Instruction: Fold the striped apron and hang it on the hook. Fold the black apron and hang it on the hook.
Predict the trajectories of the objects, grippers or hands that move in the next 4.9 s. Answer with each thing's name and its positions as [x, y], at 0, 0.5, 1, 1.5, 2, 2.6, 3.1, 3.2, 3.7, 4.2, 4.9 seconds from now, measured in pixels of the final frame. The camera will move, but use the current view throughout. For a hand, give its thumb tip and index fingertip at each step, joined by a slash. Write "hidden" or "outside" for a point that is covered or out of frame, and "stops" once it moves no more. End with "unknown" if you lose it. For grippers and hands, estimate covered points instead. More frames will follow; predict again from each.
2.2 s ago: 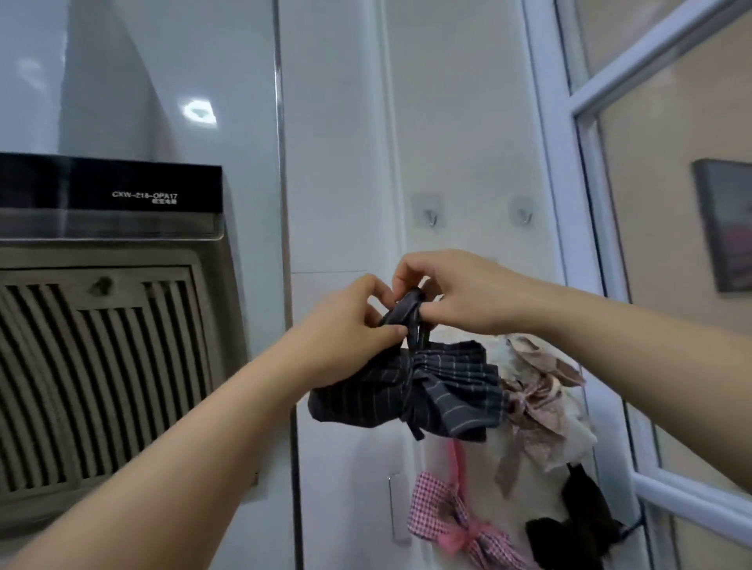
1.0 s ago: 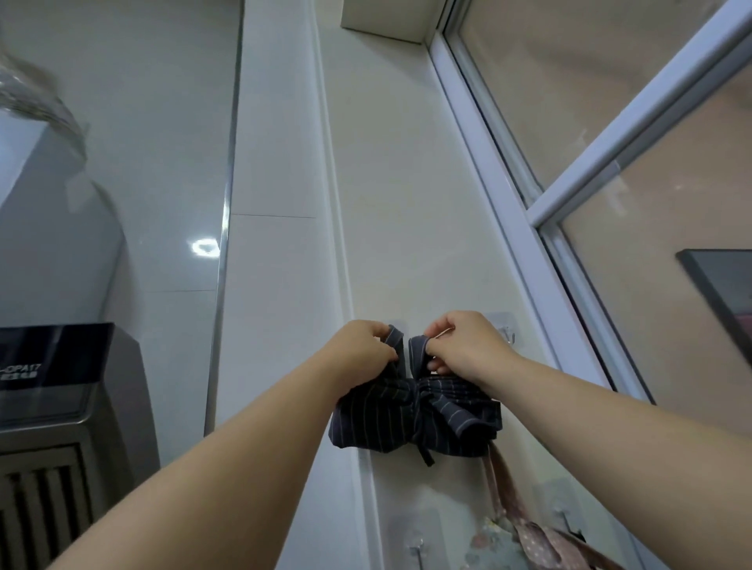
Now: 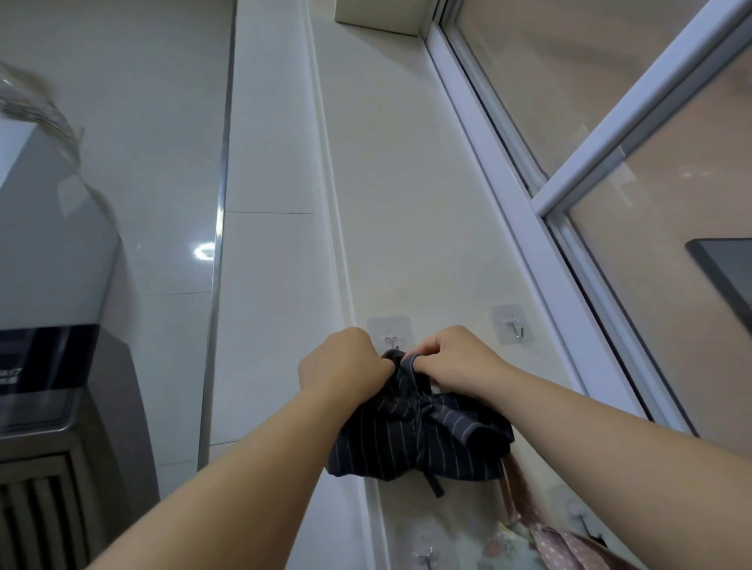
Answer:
dark striped apron: [419, 431] [416, 465] [389, 441] hidden hidden hidden hidden hidden hidden hidden hidden
left hand: [377, 360]/[369, 369] [394, 375]/[390, 368] [368, 421]/[355, 359] unknown
right hand: [410, 362]/[396, 365] [432, 416]/[413, 367] [383, 442]/[400, 368] unknown

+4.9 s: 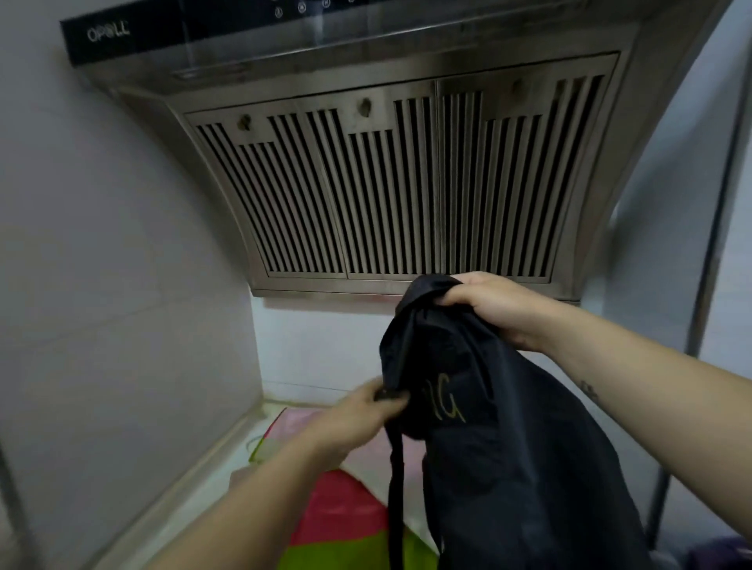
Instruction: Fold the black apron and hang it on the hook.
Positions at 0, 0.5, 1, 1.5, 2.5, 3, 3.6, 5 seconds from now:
black apron with gold COOKING print: [505, 435] [460, 420] [523, 480] [554, 478] [425, 512] [400, 458] [419, 443] [421, 428]
left hand: [411, 393]/[412, 382] [368, 279]/[355, 267] [434, 427]/[440, 432] [476, 449]/[489, 474] [284, 408]/[276, 408] [262, 333]/[265, 350] [249, 373]/[262, 346] [286, 335]/[301, 342]
right hand: [436, 305]/[414, 307] [497, 325]/[495, 349] [484, 300]/[476, 330] [528, 270]/[515, 306] [523, 374]/[509, 378] [517, 338]/[535, 346] [547, 307]/[561, 303] [567, 271]/[557, 262]

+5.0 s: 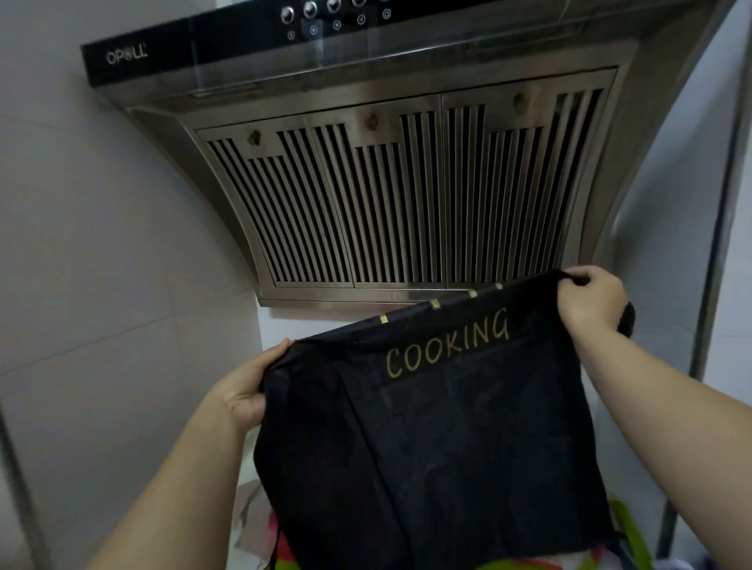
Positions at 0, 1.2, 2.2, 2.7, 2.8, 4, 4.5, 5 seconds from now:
black apron with gold COOKING print: [435, 435] [446, 440] [400, 480] outside outside outside outside outside
left hand: [299, 345]/[312, 351] [296, 382]/[302, 377] [261, 569]/[267, 567] outside outside [371, 494]/[367, 468] outside outside
right hand: [573, 278]/[563, 269] [546, 330]/[560, 331] [553, 519]/[542, 520] outside outside [419, 502]/[423, 476] outside/[444, 565] outside

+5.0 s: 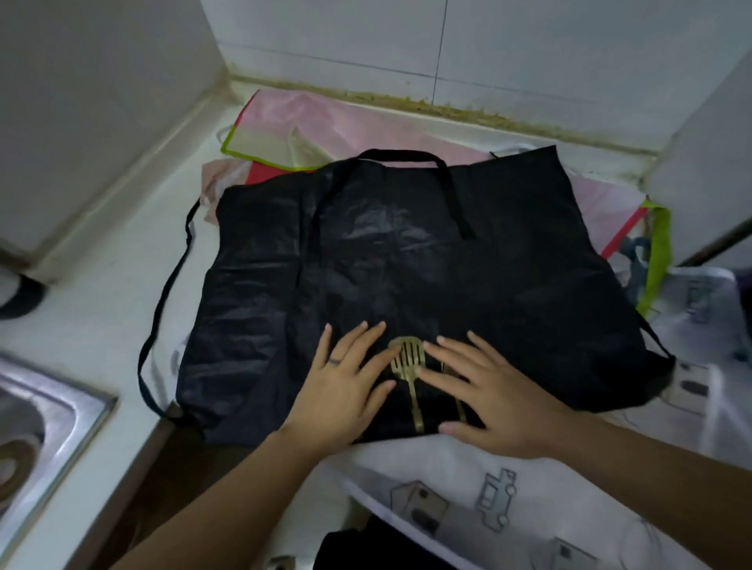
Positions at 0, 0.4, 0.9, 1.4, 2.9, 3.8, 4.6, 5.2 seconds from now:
black apron with gold COOKING print: [405, 294] [405, 304] [406, 299] [395, 272] [397, 303] [390, 299] [360, 317] [354, 320]
left hand: [390, 379]/[393, 348] [377, 443]/[380, 392] [337, 401]/[345, 363] [250, 403]/[277, 348] [220, 263]/[228, 238] [184, 379]/[171, 370] [296, 342]/[301, 317] [403, 341]/[384, 303]
right hand: [436, 419]/[416, 367] [510, 421]/[480, 375] [507, 361]/[476, 327] [531, 311]/[502, 292] [487, 235]/[490, 241] [413, 375]/[368, 343] [351, 392]/[333, 351] [548, 329]/[562, 313]

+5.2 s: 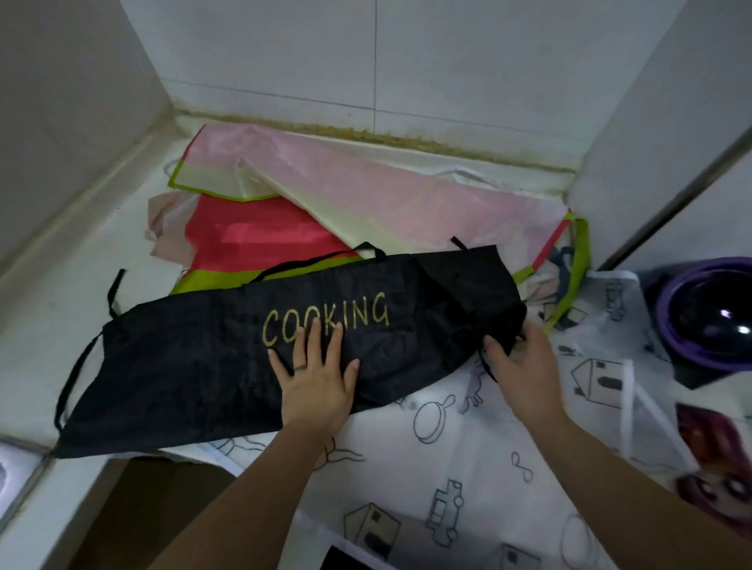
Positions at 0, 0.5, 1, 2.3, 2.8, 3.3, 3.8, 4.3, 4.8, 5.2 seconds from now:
black apron with gold COOKING print: [305, 341] [302, 343] [302, 338] [317, 340] [321, 338] [333, 334] [353, 360] [354, 341] [373, 336] [376, 331]
left hand: [353, 358]/[336, 322] [354, 356]/[335, 319] [354, 357]/[336, 318] [357, 356]/[339, 318] [352, 355]/[338, 319] [286, 414]/[294, 360] [218, 402]/[212, 411] [195, 340]/[204, 310] [364, 374]/[357, 327] [341, 363]/[352, 317]
right hand: [486, 335]/[499, 319] [532, 268]/[531, 295] [477, 368]/[495, 369] [426, 314]/[432, 283] [407, 365]/[391, 325] [433, 359]/[398, 344] [463, 340]/[466, 343] [434, 301]/[447, 310] [445, 299]/[457, 304] [456, 291]/[455, 281]

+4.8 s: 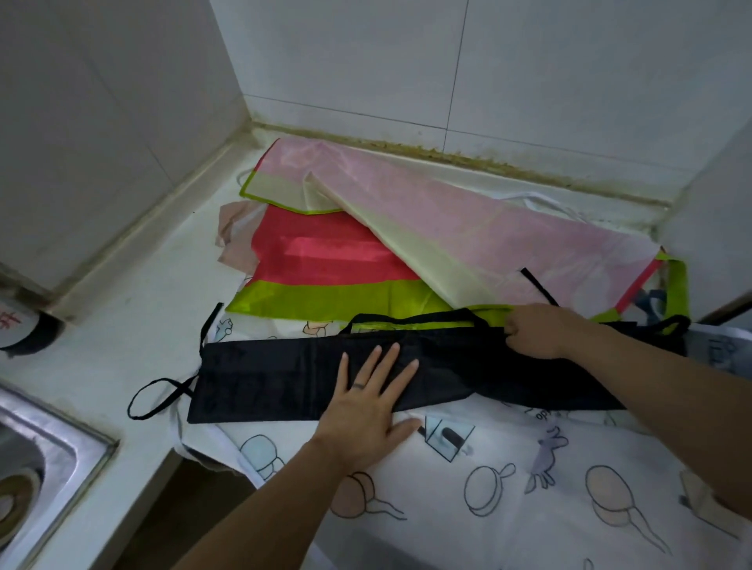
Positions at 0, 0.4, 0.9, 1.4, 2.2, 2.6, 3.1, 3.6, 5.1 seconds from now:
black apron with gold COOKING print: [429, 368] [432, 362] [433, 362] [420, 365] [421, 358] [424, 355] [415, 358] [418, 358] [427, 349]
left hand: [418, 409]/[413, 356] [393, 393]/[410, 346] [398, 403]/[412, 350] [325, 415]/[356, 370] [276, 394]/[295, 336] [345, 389]/[379, 348] [329, 355]/[311, 369] [323, 345]/[302, 339] [407, 369]/[414, 338]
right hand: [510, 335]/[524, 344] [523, 329]/[522, 317] [454, 391]/[448, 374] [506, 388]/[480, 368] [563, 372]/[511, 319] [519, 394]/[482, 355] [480, 354]/[481, 358] [530, 387]/[527, 368] [470, 357]/[457, 336]

